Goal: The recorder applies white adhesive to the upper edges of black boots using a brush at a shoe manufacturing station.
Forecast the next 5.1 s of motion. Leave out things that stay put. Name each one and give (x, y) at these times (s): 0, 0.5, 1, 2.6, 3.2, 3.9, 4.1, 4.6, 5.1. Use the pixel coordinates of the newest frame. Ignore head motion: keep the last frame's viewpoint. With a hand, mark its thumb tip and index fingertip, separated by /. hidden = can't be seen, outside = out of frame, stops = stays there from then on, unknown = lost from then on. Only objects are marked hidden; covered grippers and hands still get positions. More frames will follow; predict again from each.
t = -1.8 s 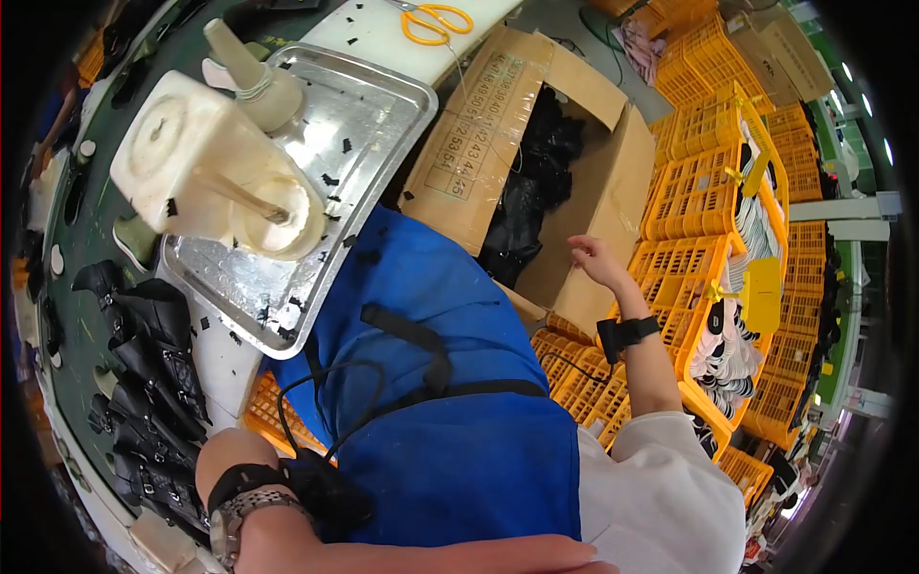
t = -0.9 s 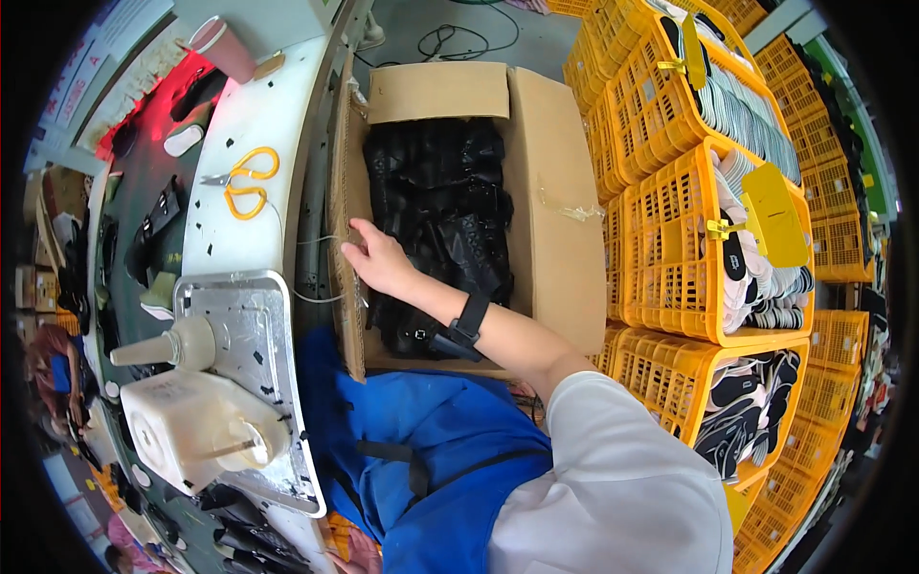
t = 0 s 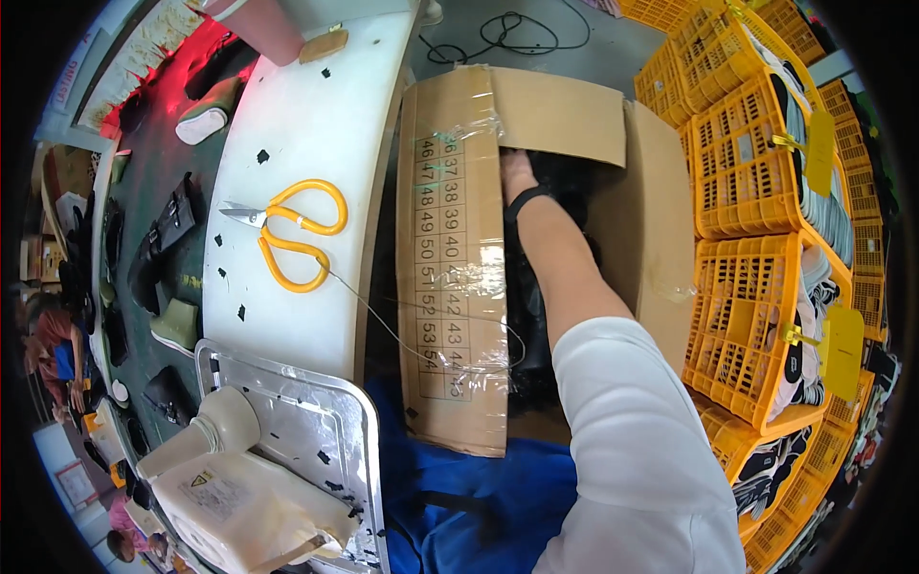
cardboard box with flaps: (531, 258) (531, 258) (542, 263) (546, 340) stops
black buckled boot upper: hidden hidden hidden (415, 565) (351, 554) (455, 568) (426, 561) (370, 539) (365, 545)
black buckled boot upper: hidden hidden (561, 211) (566, 491) (735, 457) (586, 546) (571, 522) (472, 490) (460, 534)
left hand: (359, 558)/(342, 556) (369, 562)/(347, 564) (382, 572)/(351, 573) (413, 568)/(395, 552) (352, 569)/(327, 540) outside/(424, 549) outside/(404, 542) (407, 565)/(370, 520) (426, 573)/(358, 530)
right hand: (499, 181)/(492, 165) (518, 197)/(515, 180) (563, 179)/(567, 152) (517, 532)/(504, 518) (633, 466)/(607, 476) (493, 566)/(458, 550) (508, 539)/(478, 534) (493, 529)/(487, 501) (489, 555)/(475, 535)

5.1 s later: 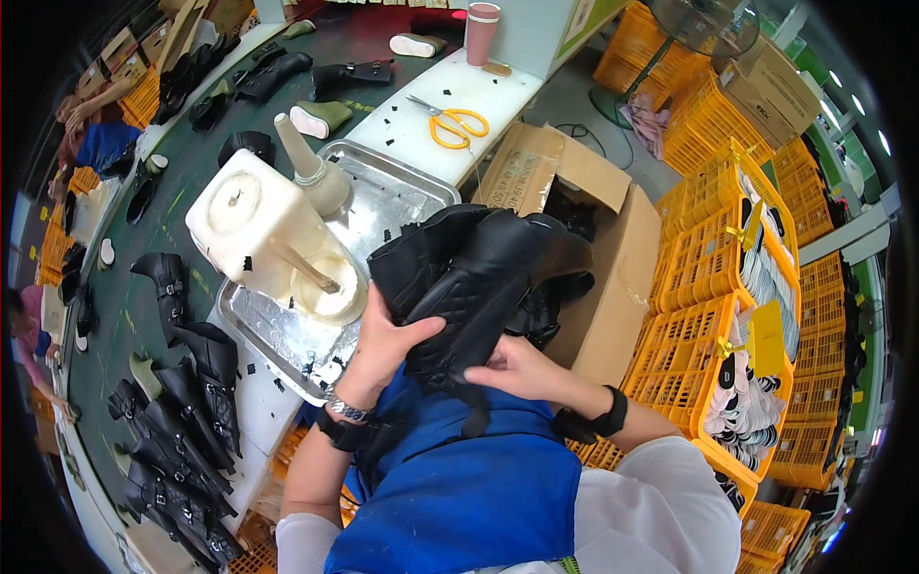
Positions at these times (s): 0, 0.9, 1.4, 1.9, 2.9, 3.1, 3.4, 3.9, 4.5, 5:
black buckled boot upper: (414, 265) (380, 334) (362, 323) (361, 324) (362, 321) (363, 320) (367, 317) (368, 317) (358, 319) (429, 349)
black buckled boot upper: (488, 294) (430, 375) (420, 367) (421, 369) (421, 372) (422, 370) (426, 366) (426, 370) (423, 373) (461, 409)
yellow-handled scissors: (451, 123) (457, 136) (599, 312) (568, 359) (566, 372) (569, 370) (567, 366) (577, 366) (603, 312) (553, 335)
left hand: (442, 322)/(406, 264) (381, 408)/(345, 336) (367, 395)/(343, 332) (365, 397)/(343, 331) (367, 399)/(345, 329) (368, 398)/(345, 328) (373, 394)/(353, 328) (372, 400)/(348, 328) (366, 404)/(340, 330) (397, 426)/(383, 338)
right hand: (481, 367)/(474, 346) (477, 150)/(475, 131) (579, 347)/(571, 297) (553, 387)/(529, 347) (546, 394)/(539, 370) (551, 388)/(544, 369) (552, 384)/(541, 358) (563, 379)/(543, 353) (598, 324)/(592, 301) (555, 342)/(525, 318)

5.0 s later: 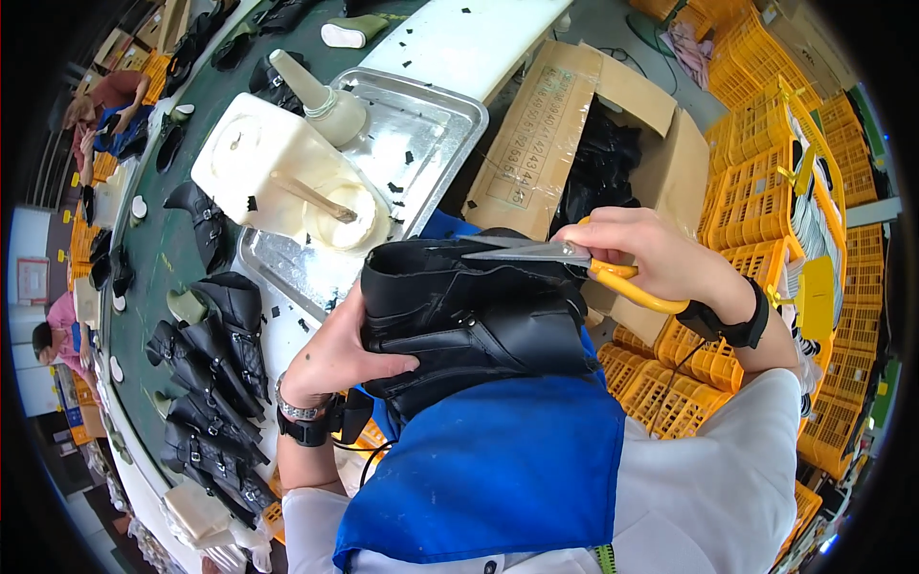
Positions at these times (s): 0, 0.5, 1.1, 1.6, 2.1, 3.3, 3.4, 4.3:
black buckled boot upper: (452, 280) (411, 283) (396, 291) (396, 292) (268, 295) (174, 448) (168, 443) (138, 476)
black buckled boot upper: (488, 349) (484, 342) (485, 347) (489, 346) (391, 339) (226, 407) (222, 402) (185, 381)
yellow-handled scissors: (592, 265) (580, 281) (573, 296) (602, 205) (573, 58) (427, 52) stops
left hand: (417, 368)/(402, 270) (421, 364)/(405, 265) (423, 365)/(405, 259) (426, 365)/(408, 258) (327, 397)/(276, 318) (231, 417)/(189, 412) (235, 414)/(190, 410) (253, 387)/(210, 370)
right hand: (595, 274)/(561, 244) (598, 291)/(555, 261) (590, 307)/(560, 277) (617, 235)/(597, 200) (579, 78)/(578, 53) (526, 51)/(517, 40) (512, 60)/(498, 51) unknown

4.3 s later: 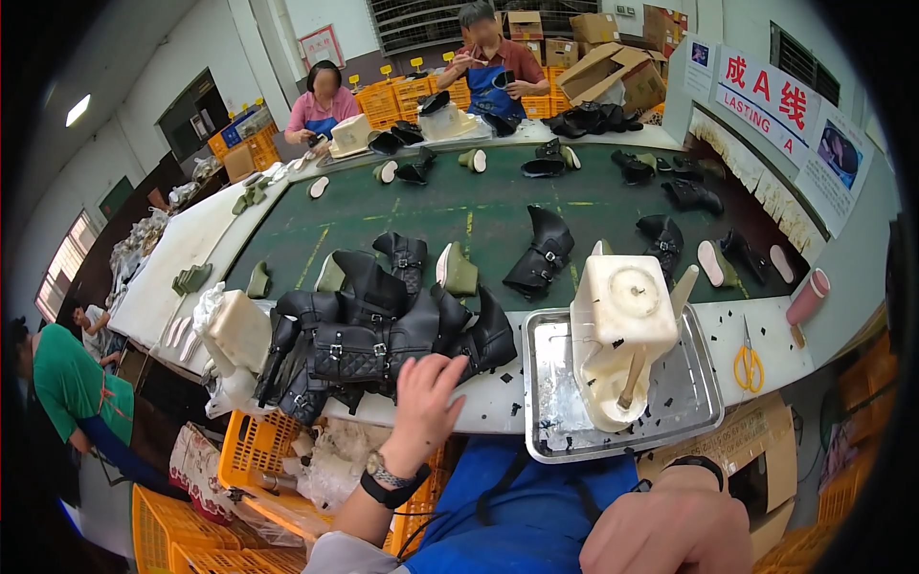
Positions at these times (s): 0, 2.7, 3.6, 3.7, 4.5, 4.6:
black buckled boot upper: (381, 349) (381, 349) (461, 393) (470, 402) (527, 413) (528, 413)
left hand: (460, 399)/(464, 360) (411, 436)/(365, 313) (482, 450)/(478, 375) (494, 461)/(490, 387) (514, 459)/(520, 405) (516, 461)/(527, 408)

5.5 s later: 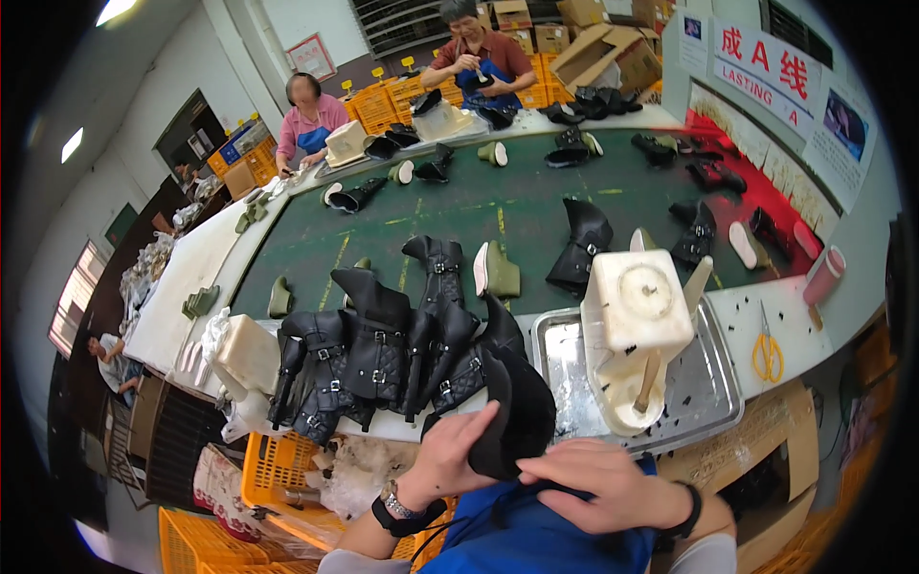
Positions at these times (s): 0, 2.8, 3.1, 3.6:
black buckled boot upper: (505, 413) (509, 414) (503, 413) (513, 389)
left hand: (504, 468)/(494, 406) (506, 471)/(496, 403) (505, 469)/(491, 402) (510, 449)/(484, 368)

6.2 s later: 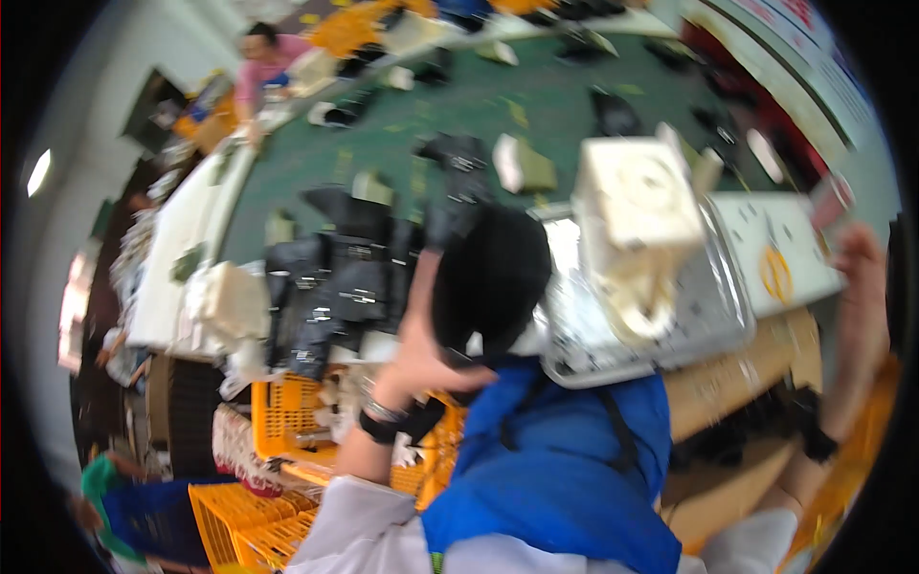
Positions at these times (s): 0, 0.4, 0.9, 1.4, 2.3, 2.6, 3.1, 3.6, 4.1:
black buckled boot upper: (485, 287) (502, 292) (472, 321) (499, 300) (529, 347) (522, 342) (564, 339) (560, 326) (536, 281)
wooden glue brush: (649, 294) (649, 294) (696, 292) (711, 296) (675, 289) (672, 282) (644, 213) (640, 217) (646, 245)
left hand: (490, 367)/(463, 280) (474, 355)/(484, 287) (436, 360)/(469, 309) (450, 349)/(514, 298) (462, 387)/(525, 335) (470, 398)/(518, 329) (529, 399)/(543, 308) (535, 380)/(536, 297) (528, 333)/(519, 265)
right hand: (828, 265)/(820, 247) (680, 316)/(693, 284) (687, 284)/(692, 292) (703, 291)/(709, 295) (652, 300)/(653, 290) (650, 287)/(651, 282) (618, 220)/(625, 227) (616, 221)/(632, 245) (626, 247)/(626, 256)

